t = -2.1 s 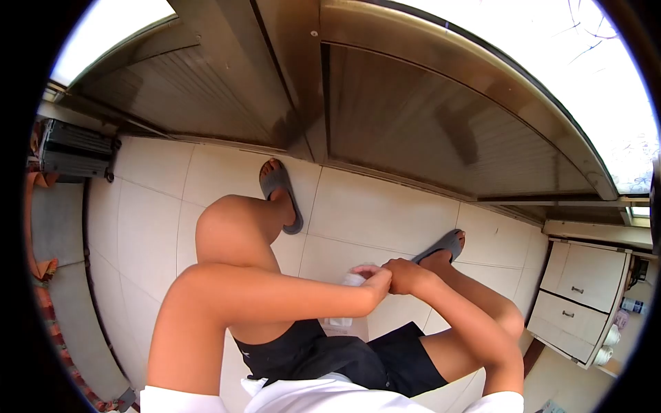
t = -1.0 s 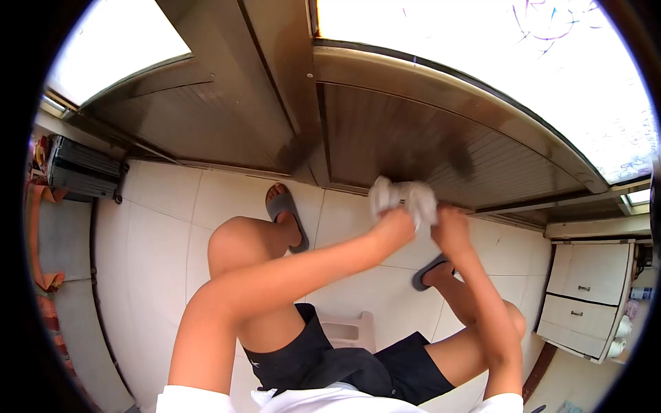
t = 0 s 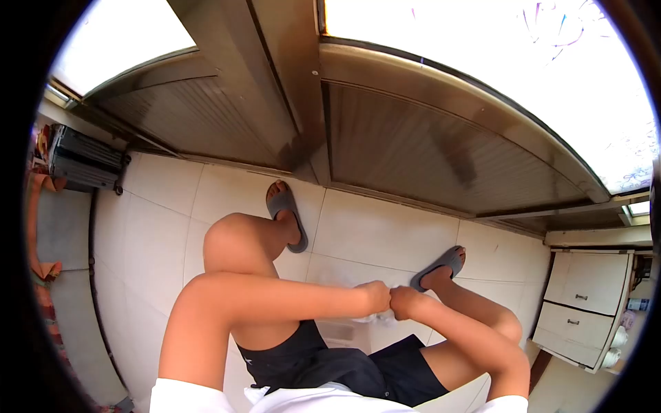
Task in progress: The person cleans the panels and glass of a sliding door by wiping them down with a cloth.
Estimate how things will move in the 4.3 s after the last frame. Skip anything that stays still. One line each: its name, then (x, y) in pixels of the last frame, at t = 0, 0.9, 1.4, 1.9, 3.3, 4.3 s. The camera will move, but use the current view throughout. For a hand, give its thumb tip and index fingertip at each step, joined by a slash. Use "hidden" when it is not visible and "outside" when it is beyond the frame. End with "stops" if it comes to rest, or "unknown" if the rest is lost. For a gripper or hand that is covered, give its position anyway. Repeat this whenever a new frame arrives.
white cloth: (377, 317) (380, 318) (410, 228) (370, 279) (384, 293) (482, 159)
left hand: (370, 302)/(368, 303) (349, 320)/(356, 315) (395, 245)/(396, 244) (379, 242)/(379, 239) (379, 265)/(385, 257) (475, 151)/(470, 145)
right hand: (400, 311)/(394, 304) (389, 309)/(381, 300) (441, 247)/(435, 235) (414, 251)/(408, 242) (414, 273)/(414, 263) (501, 159)/(493, 159)

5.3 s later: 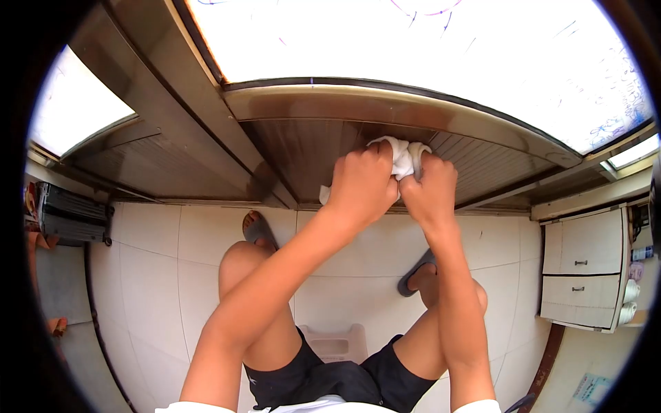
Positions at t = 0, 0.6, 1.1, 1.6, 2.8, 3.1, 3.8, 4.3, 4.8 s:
white cloth: (403, 159) (401, 158) (387, 162) (379, 161) (364, 153) (362, 147) (349, 161) (337, 155) (344, 155)
left hand: (385, 174)/(381, 163) (380, 171)/(379, 158) (368, 181)/(370, 167) (370, 183)/(371, 168) (334, 169)/(337, 147) (330, 163)/(334, 133) (324, 177)/(324, 162) (314, 173)/(314, 161) (318, 171)/(317, 156)
right hand: (409, 173)/(409, 170) (408, 170)/(414, 170) (394, 177)/(401, 174) (391, 179)/(398, 179) (377, 162)/(385, 162) (366, 152)/(376, 154) (354, 172)/(363, 173) (345, 166)/(353, 165) (346, 164)/(358, 166)

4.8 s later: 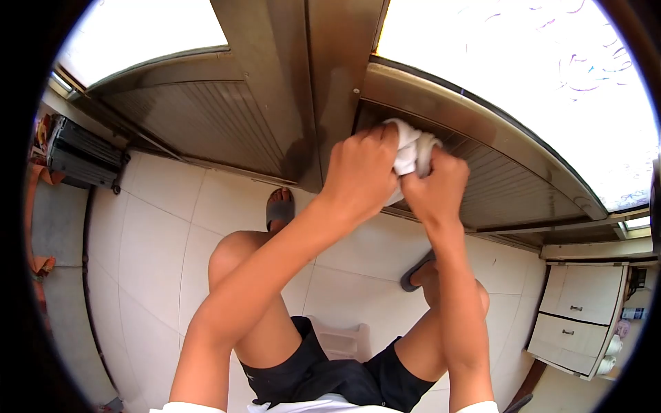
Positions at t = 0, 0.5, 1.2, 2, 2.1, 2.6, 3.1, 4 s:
white cloth: (411, 151) (411, 162) (398, 150) (391, 170) (394, 170) (404, 158) (392, 171) (407, 177)
left hand: (384, 159)/(386, 145) (390, 174)/(389, 155) (371, 164)/(372, 145) (375, 182)/(375, 170) (373, 182)/(374, 169) (382, 176)/(379, 162) (376, 184)/(375, 174) (388, 189)/(389, 177)
right hand: (409, 160)/(420, 164) (410, 171)/(420, 175) (391, 157)/(404, 165) (395, 184)/(399, 183) (395, 184)/(399, 182) (404, 175)/(411, 174) (393, 186)/(400, 185) (411, 190)/(417, 186)

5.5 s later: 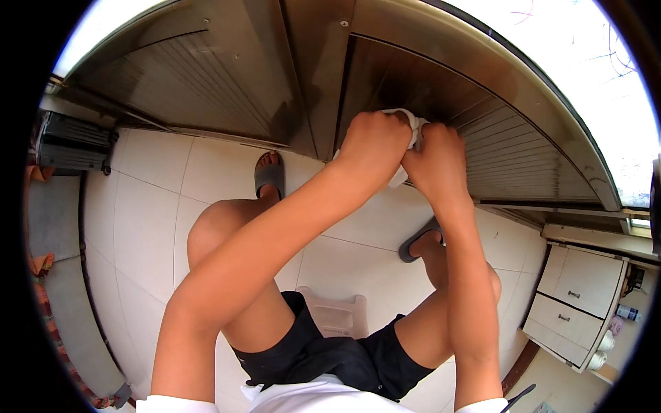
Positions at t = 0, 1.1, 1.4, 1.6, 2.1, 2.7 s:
white cloth: (413, 130) (407, 133) (422, 143) (439, 150) (407, 172) (384, 167)
left hand: (385, 148)/(388, 139) (405, 132)/(406, 143) (424, 128)/(421, 137) (437, 133)/(408, 129) (405, 139)/(403, 152) (339, 90)/(360, 100)
right hand: (414, 153)/(421, 150) (416, 143)/(411, 123) (440, 129)/(429, 130) (462, 135)/(446, 134) (436, 143)/(423, 144) (444, 168)/(427, 162)

